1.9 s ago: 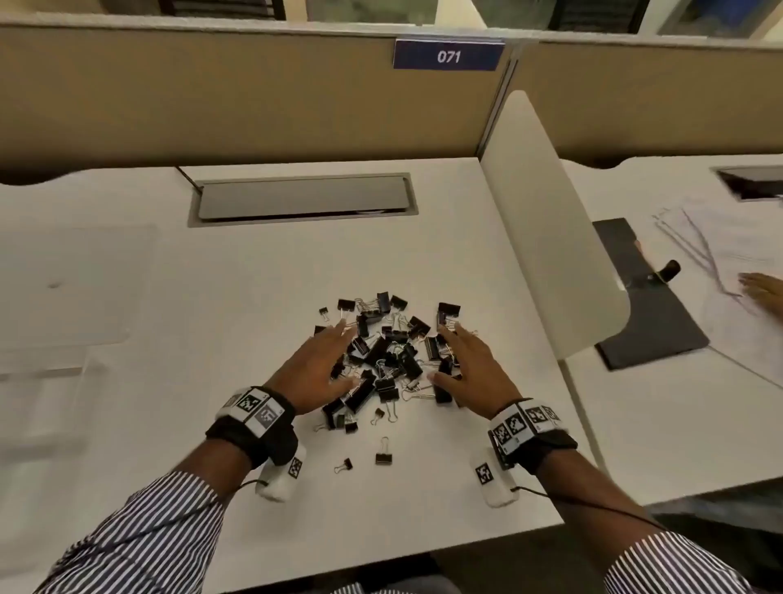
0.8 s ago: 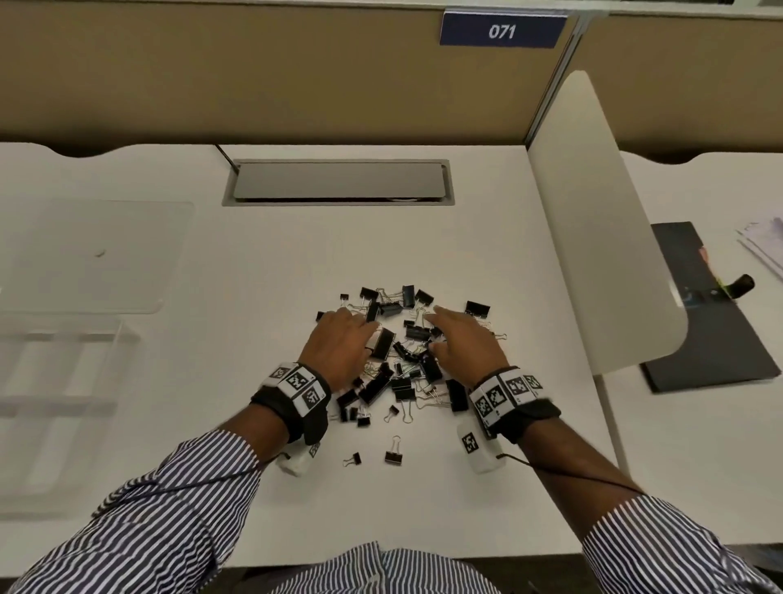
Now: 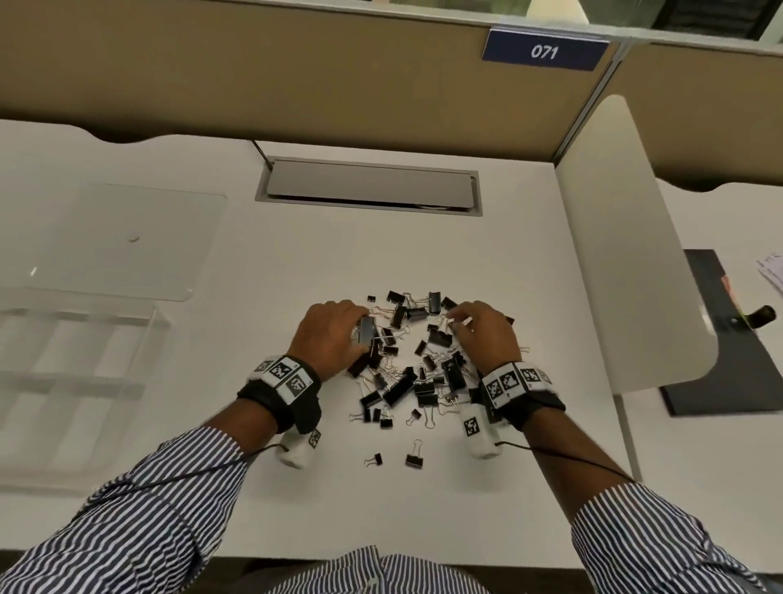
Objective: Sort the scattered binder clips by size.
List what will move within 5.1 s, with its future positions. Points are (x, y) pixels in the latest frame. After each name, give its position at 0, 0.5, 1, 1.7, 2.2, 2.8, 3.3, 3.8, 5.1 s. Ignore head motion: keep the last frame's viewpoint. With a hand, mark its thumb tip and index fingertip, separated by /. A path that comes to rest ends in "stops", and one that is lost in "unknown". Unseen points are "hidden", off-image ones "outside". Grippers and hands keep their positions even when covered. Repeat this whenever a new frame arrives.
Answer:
large black binder clip: (366, 329) (264, 334) (266, 337) (266, 337) (266, 337) (266, 337) (266, 337) (266, 337) (247, 288)
large black binder clip: (399, 389) (399, 389) (399, 389) (399, 391) (428, 385) (458, 373) (457, 364) (358, 315) (265, 331)
large black binder clip: (480, 404) (480, 404) (480, 404) (480, 404) (476, 404) (500, 417) (512, 391) (416, 315) (313, 332)
left hand: (364, 352)/(363, 321) (274, 347)/(253, 335) (366, 368)/(363, 315) (390, 413)/(417, 380) (425, 402)/(434, 365) (467, 390)/(458, 355) (464, 383)/(460, 345) (366, 327)/(352, 286) (286, 338)/(254, 289)
right hand: (457, 322)/(446, 317) (378, 323)/(366, 309) (423, 348)/(421, 316) (501, 421)/(485, 386) (480, 426)/(470, 388) (506, 425)/(490, 406) (500, 404)/(498, 370) (400, 333)/(399, 300) (306, 318)/(300, 280)

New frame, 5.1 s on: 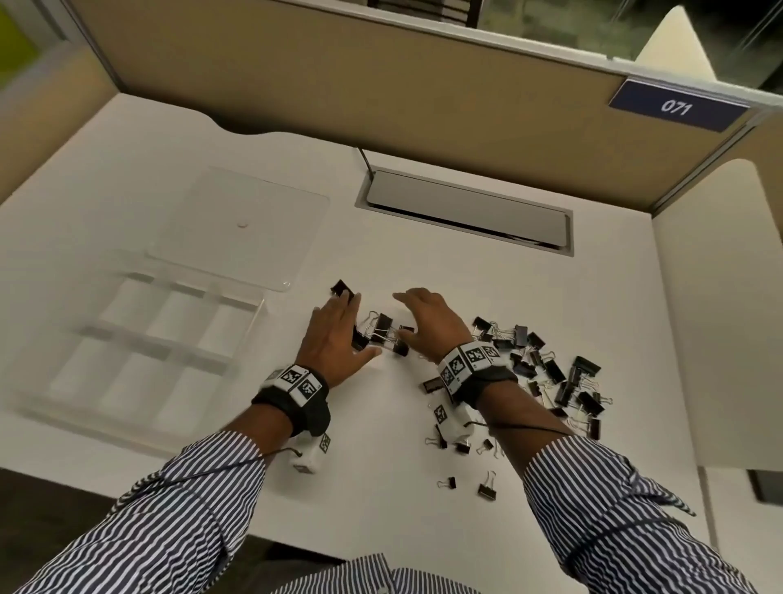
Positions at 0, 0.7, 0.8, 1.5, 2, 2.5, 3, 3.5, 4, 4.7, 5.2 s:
large black binder clip: (383, 327) (383, 327) (383, 327) (383, 327) (382, 321) (372, 299) stops
large black binder clip: (401, 344) (422, 352) (422, 352) (422, 352) (422, 352) (404, 324) stops
medium black binder clip: (435, 383) (435, 383) (435, 383) (435, 383) (435, 383) (435, 383) (436, 381) (422, 377) (473, 342) (481, 348) (462, 326)
left hand: (379, 346)/(355, 293) (497, 399)/(492, 340) (508, 409)/(507, 350) (521, 406)/(524, 354) (428, 373)/(400, 334) (409, 344)/(382, 302) (439, 389)/(453, 372) (425, 393)/(431, 368) (484, 357)/(481, 332) (480, 359)/(489, 336) (472, 339)/(470, 314)
right hand: (399, 330)/(398, 292) (526, 394)/(536, 357) (544, 407)/(555, 369) (564, 398)/(564, 369) (508, 369)/(506, 343) (500, 374)/(497, 348) (530, 369)/(530, 347) (525, 352)/(513, 323) (540, 347)/(533, 327) (578, 329)/(580, 319) (594, 354)/(599, 346)

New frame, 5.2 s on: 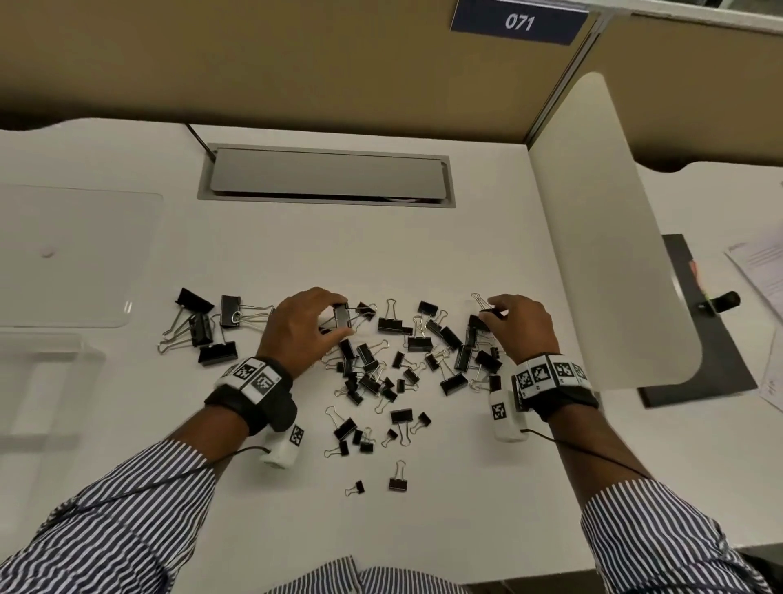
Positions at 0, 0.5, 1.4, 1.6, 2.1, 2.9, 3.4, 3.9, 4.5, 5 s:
medium black binder clip: (341, 317) (304, 351) (270, 397) (269, 400) (244, 402) (208, 421) stops
medium black binder clip: hidden hidden (412, 341) (405, 339) (337, 363) (254, 408) hidden hidden hidden (256, 403)
medium black binder clip: hidden hidden hidden hidden (326, 370) (247, 428) stops
medium black binder clip: hidden hidden hidden hidden hidden hidden hidden (383, 328) (468, 314) (531, 358)
left hand: (351, 331)/(344, 303) (317, 371)/(305, 339) (279, 419)/(267, 389) (278, 422)/(267, 392) (256, 420)/(237, 396) (214, 434)/(199, 412) (298, 376)/(299, 355) (344, 356)/(350, 337) (363, 347)/(365, 331) (439, 351)/(439, 340)
right hand: (483, 312)/(489, 301) (407, 334)/(422, 331) (403, 353)/(412, 331) (404, 354)/(405, 330) (327, 381)/(322, 358) (262, 420)/(252, 393) (371, 354)/(364, 343) (379, 341)/(384, 323) (460, 323)/(458, 302) (523, 367)/(521, 338)

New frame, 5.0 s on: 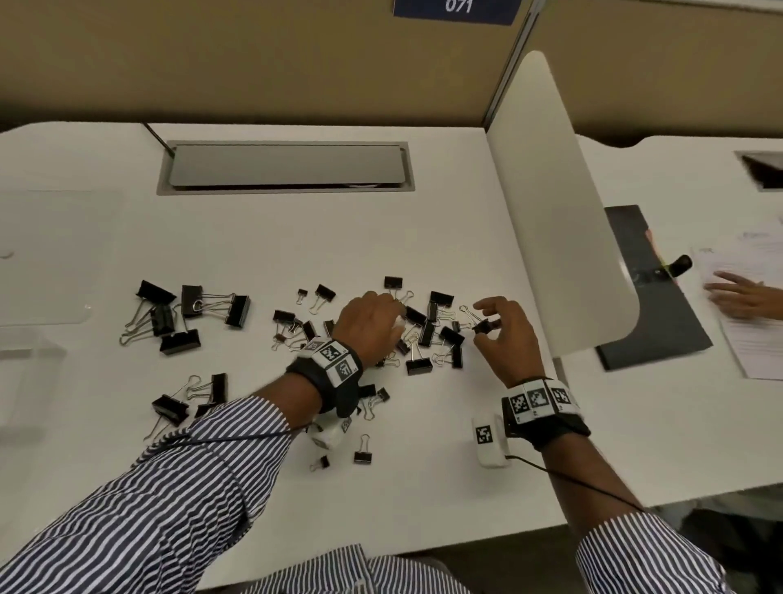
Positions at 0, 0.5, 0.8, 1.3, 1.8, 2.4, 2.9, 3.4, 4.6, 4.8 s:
medium black binder clip: (414, 316) (402, 305) (394, 298) (299, 338) (270, 362) (163, 415) (150, 451) (161, 461) stops
medium black binder clip: (485, 326) (480, 324) (432, 329) (424, 338) (425, 327) (353, 306) (195, 421) (189, 429) stops
left hand: (397, 326)/(397, 316) (416, 320)/(408, 303) (395, 312)/(395, 289) (306, 350)/(306, 327) (279, 375)/(277, 348) (183, 420)/(173, 397) (164, 458)/(145, 436) (147, 451)/(135, 428) (353, 416)/(338, 353) (378, 398)/(367, 338)
right hand: (479, 336)/(475, 308) (477, 336)/(467, 313) (441, 341)/(420, 322) (430, 340)/(411, 326) (422, 342)/(412, 319) (352, 320)/(338, 292) (190, 430)/(166, 418) (206, 395)/(187, 373) (432, 377)/(442, 331) (445, 366)/(456, 324)

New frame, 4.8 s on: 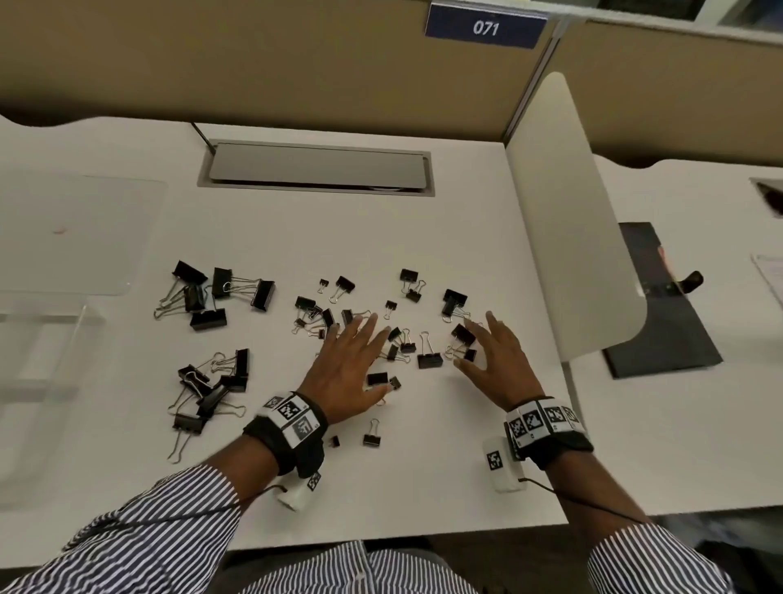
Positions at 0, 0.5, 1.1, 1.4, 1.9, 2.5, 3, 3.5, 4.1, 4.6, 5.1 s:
medium black binder clip: hidden hidden hidden hidden (467, 325) (463, 334) (382, 312) (328, 337) (240, 345) (185, 349) (167, 344)
small black binder clip: (455, 298) (455, 295) (461, 302) (457, 297) (474, 278) stops
left hand: (391, 382)/(385, 326) (411, 329)/(406, 282) (404, 310)/(400, 286) (388, 310)/(383, 298) (375, 333)/(375, 323) (336, 342)/(337, 327) (343, 322)/(345, 299) (301, 336)/(301, 319) (202, 347)/(207, 344) (151, 366)/(160, 367) (263, 328)/(258, 306)
right hand: (457, 359)/(469, 320) (469, 305)/(454, 285) (479, 314)/(466, 290) (473, 315)/(465, 296) (474, 332)/(461, 310) (462, 346)/(453, 325) (388, 330)/(380, 314) (326, 358)/(310, 321) (298, 358)/(280, 318) (307, 349)/(291, 324) (336, 324)/(328, 299)

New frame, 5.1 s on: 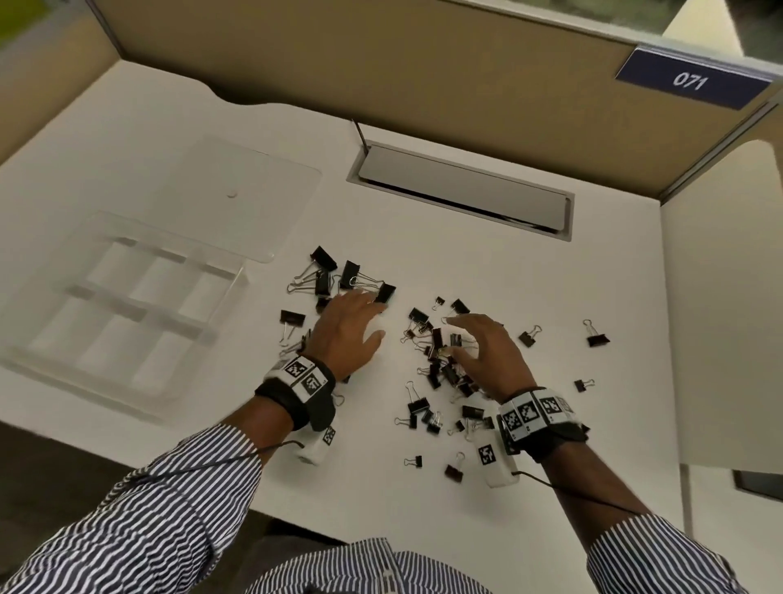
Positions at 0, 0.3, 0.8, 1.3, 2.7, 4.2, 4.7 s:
large black binder clip: (384, 294) (379, 282) (370, 259) stops
small black binder clip: (418, 316) (418, 316) (425, 323) (405, 324) (363, 394) (352, 395) hidden
small black binder clip: (460, 307) (460, 307) (471, 312) (483, 316) (508, 346) (508, 346) hidden
left hand: (382, 331)/(381, 309) (406, 330)/(390, 298) (411, 330)/(427, 318) (373, 316)/(410, 310) (359, 405)/(354, 394) (328, 379)/(336, 343) (417, 362)/(422, 334)
right hand: (450, 348)/(447, 321) (473, 344)/(472, 318) (469, 336)/(460, 304) (495, 326)/(473, 302) (396, 392)/(395, 395) (451, 356)/(438, 353) (489, 349)/(478, 339)

